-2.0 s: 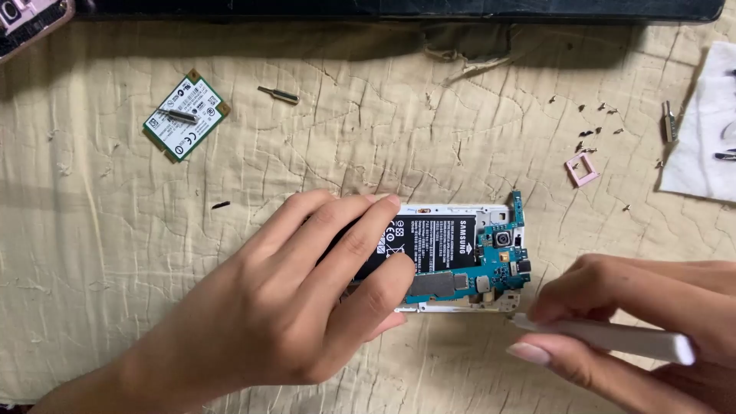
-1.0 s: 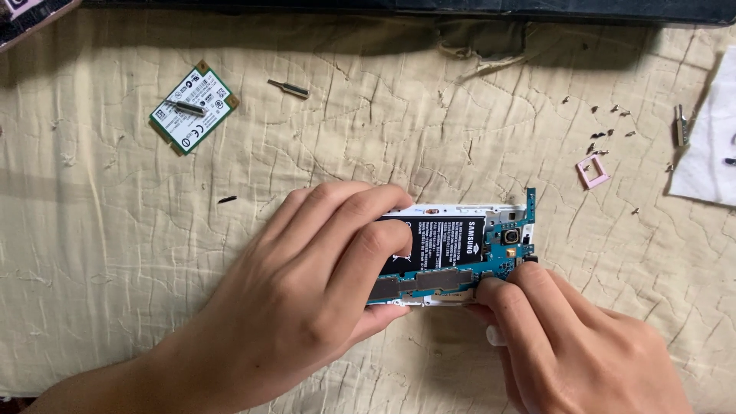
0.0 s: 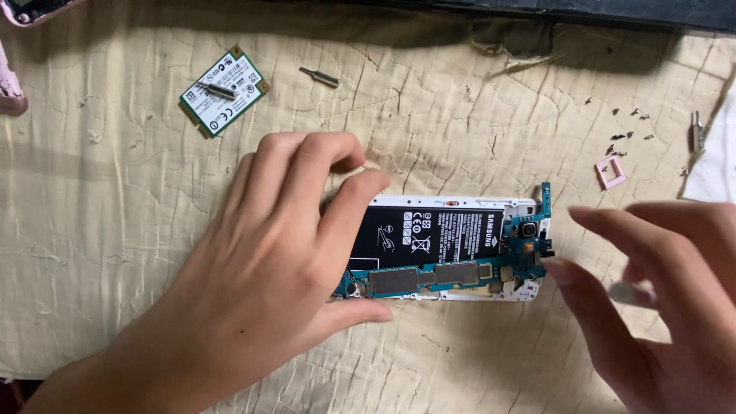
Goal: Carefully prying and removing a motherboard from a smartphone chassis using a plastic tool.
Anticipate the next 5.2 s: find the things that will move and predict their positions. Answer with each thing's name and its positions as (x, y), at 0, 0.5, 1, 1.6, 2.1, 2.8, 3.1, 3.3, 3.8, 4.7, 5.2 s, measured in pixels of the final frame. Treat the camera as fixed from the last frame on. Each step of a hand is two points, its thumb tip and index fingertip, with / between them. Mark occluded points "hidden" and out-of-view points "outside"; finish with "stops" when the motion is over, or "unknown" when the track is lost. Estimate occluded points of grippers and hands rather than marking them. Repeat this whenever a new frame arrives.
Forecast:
white smartphone chassis with Samsung battery: (431, 247) (432, 242) (431, 243) (431, 245) (448, 251) (477, 257) (484, 270) (456, 296) (438, 319) (442, 322) (439, 327)
blue phone motherboard: (458, 275) (455, 274) (450, 277) (441, 286) (452, 293) (479, 286) (509, 287) hidden hidden hidden hidden
white plastic pry tool: (633, 294) (596, 276) (577, 271) (578, 265) (587, 283) (654, 283) (664, 321) (649, 350) (635, 392) (633, 392) (622, 407)
left hand: (389, 325)/(370, 182) (364, 323)/(352, 187) (350, 304)/(347, 198) (334, 305)/(340, 198) (337, 298)/(359, 215) (373, 279)/(384, 239) (397, 286)/(384, 270) (384, 317)/(398, 296) (389, 359)/(358, 365) (389, 370)/(415, 329) (395, 398)/(411, 337)
right hand: (563, 264)/(584, 211) (526, 278)/(541, 193) (501, 288)/(527, 200) (497, 311)/(539, 229) (497, 316)/(551, 184) (548, 287)/(569, 228) (540, 287)/(583, 248) (531, 322)/(555, 288) (520, 382)/(517, 343) (521, 393)/(527, 365) (515, 405)/(521, 371)

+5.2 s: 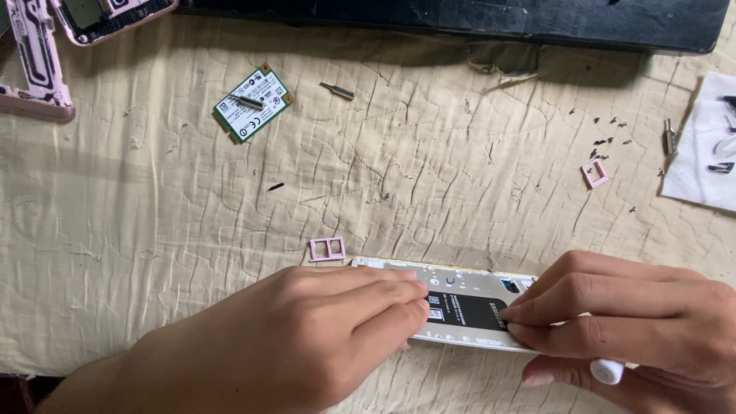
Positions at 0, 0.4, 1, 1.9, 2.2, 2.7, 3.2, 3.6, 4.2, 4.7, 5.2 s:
white smartphone chassis with Samsung battery: (446, 306) (447, 317) (444, 310) (448, 310) (451, 303) (453, 306) (463, 305) (481, 261) (476, 240) (479, 253) (490, 280)
blue phone motherboard: hidden hidden hidden hidden hidden hidden hidden (470, 309) (466, 296) (473, 299) (492, 300)
white plastic pry tool: (608, 370) (599, 382) (600, 376) (602, 367) (593, 377) (603, 361) (625, 341) (642, 300) (645, 255) (631, 237) (630, 237)
left hand: (411, 361)/(422, 314) (395, 354)/(418, 328) (382, 368)/(411, 321) (385, 371)/(421, 299) (387, 362)/(422, 320) (399, 349)/(396, 346) (395, 346)/(445, 308) (389, 251)/(323, 258) (373, 195)/(341, 243) (383, 263)/(386, 281) (389, 356)/(419, 316)
right hand: (515, 375)/(520, 346) (512, 384)/(529, 368) (503, 349)/(489, 338) (510, 365)/(493, 322) (511, 371)/(480, 320) (520, 372)/(494, 321) (542, 360)/(505, 313) (576, 338)/(511, 272) (570, 244)/(523, 262) (570, 231)/(536, 247) (568, 231)/(537, 255)

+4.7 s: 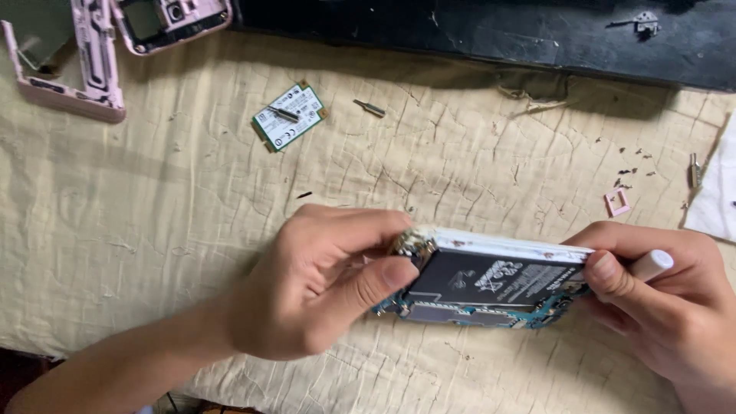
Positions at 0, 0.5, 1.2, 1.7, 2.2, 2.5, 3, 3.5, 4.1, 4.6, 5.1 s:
white smartphone chassis with Samsung battery: (497, 271) (507, 298) (506, 296) (502, 266) (501, 258) (499, 249) (500, 251) (505, 254) (487, 225) (449, 262) (450, 272)
blue phone motherboard: (489, 316) (508, 318) (500, 325) (495, 315) (497, 305) (494, 297) (486, 305) (489, 310) (476, 275) (463, 307) (466, 312)
white plastic pry tool: (649, 267) (648, 267) (654, 267) (646, 264) (650, 262) (652, 266) (666, 277) (677, 300) (630, 309) (602, 334) (608, 336)
left hand: (409, 275)/(408, 292) (417, 361)/(440, 327) (423, 330)/(432, 319) (406, 269)/(380, 306) (417, 297)/(429, 283) (417, 281)/(412, 276) (406, 245)/(402, 274) (396, 221)/(377, 269) (366, 201)/(381, 229) (436, 283)/(420, 273) (441, 293)/(428, 272)
right hand: (587, 256)/(552, 270) (585, 256)/(552, 278) (587, 259)/(558, 271) (590, 241)/(554, 255) (593, 239)/(558, 252) (597, 237)/(564, 254) (608, 249)/(559, 265) (618, 261)/(573, 289) (544, 293)/(537, 282) (520, 316)/(522, 299) (517, 321)/(524, 269)

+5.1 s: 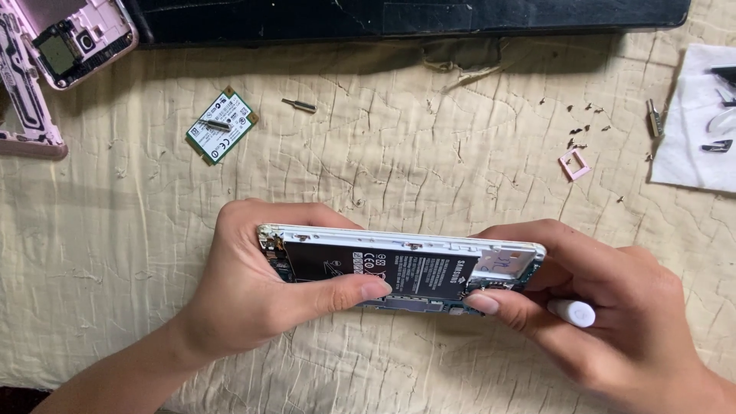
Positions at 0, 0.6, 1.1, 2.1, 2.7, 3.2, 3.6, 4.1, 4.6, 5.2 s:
white smartphone chassis with Samsung battery: (400, 265) (381, 255) (381, 254) (384, 258) (381, 261) (403, 251) (405, 252) (394, 258) (395, 263) (386, 274)
blue phone motherboard: (420, 305) (393, 294) (392, 292) (395, 296) (390, 288) (413, 290) (415, 288) (410, 295) (409, 302) (403, 312)
white plastic pry tool: (572, 312) (570, 298) (516, 295) (524, 304) (504, 286) (522, 285) (524, 287) (515, 278) (508, 288) (505, 309)
left hand: (385, 289)/(372, 269) (329, 224)/(356, 231) (339, 222)/(360, 233) (331, 213)/(358, 230) (330, 237)/(351, 254) (434, 330)/(412, 224) (440, 300)/(413, 211) (450, 302)/(412, 209) (444, 305)/(409, 214) (430, 315)/(397, 226)
right hand: (478, 306)/(482, 251) (504, 269)/(497, 233) (465, 284)/(477, 257) (475, 276)/(479, 281) (471, 263)/(465, 274) (469, 273)/(472, 254) (461, 283)/(469, 250) (464, 298)/(471, 253) (464, 304)/(481, 258) (468, 309)/(475, 254)

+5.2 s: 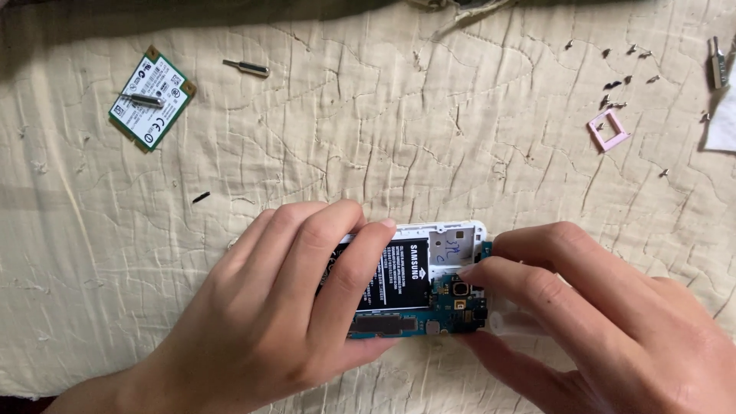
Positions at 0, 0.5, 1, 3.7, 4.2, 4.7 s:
white smartphone chassis with Samsung battery: (368, 278) (363, 275) (363, 266) (358, 265) (356, 262) (350, 266)
blue phone motherboard: (389, 325) (387, 317) (379, 308) hidden (368, 321) (363, 320)
white plastic pry tool: (515, 321) (509, 306) (512, 306) hidden hidden (564, 329)
left hand: (423, 321)/(377, 223) (415, 309)/(380, 223) (405, 293)/(416, 281) (283, 279)/(348, 239) (230, 312)/(267, 251) (210, 291)/(242, 247)

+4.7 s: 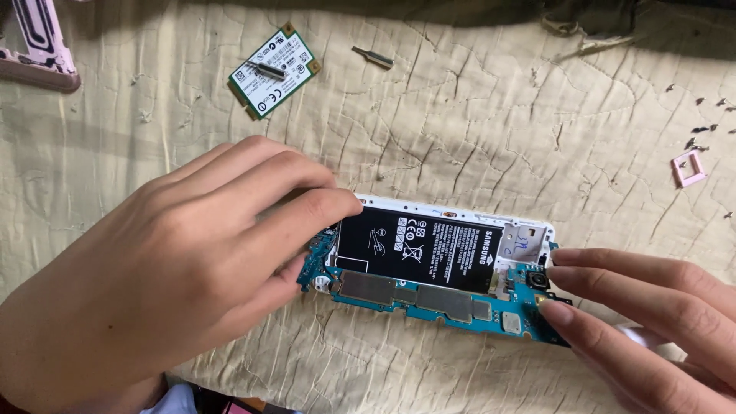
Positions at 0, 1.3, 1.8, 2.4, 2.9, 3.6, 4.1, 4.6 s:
white smartphone chassis with Samsung battery: (435, 253) (430, 247) (418, 261) (388, 286) (388, 288) (437, 280) stops
blue phone motherboard: (442, 305) hidden hidden (421, 355) (424, 345) (481, 328) (480, 340) (477, 321)
white plastic pry tool: (641, 337) hidden hidden hidden hidden (648, 308) (690, 317) (641, 294)
left hand: (288, 258)/(341, 218) (398, 245)/(415, 213) (434, 284)/(388, 256) (430, 276)/(376, 275) (415, 340)/(386, 277) (469, 324)/(424, 286) (467, 310)/(435, 271) (462, 307)/(415, 282)

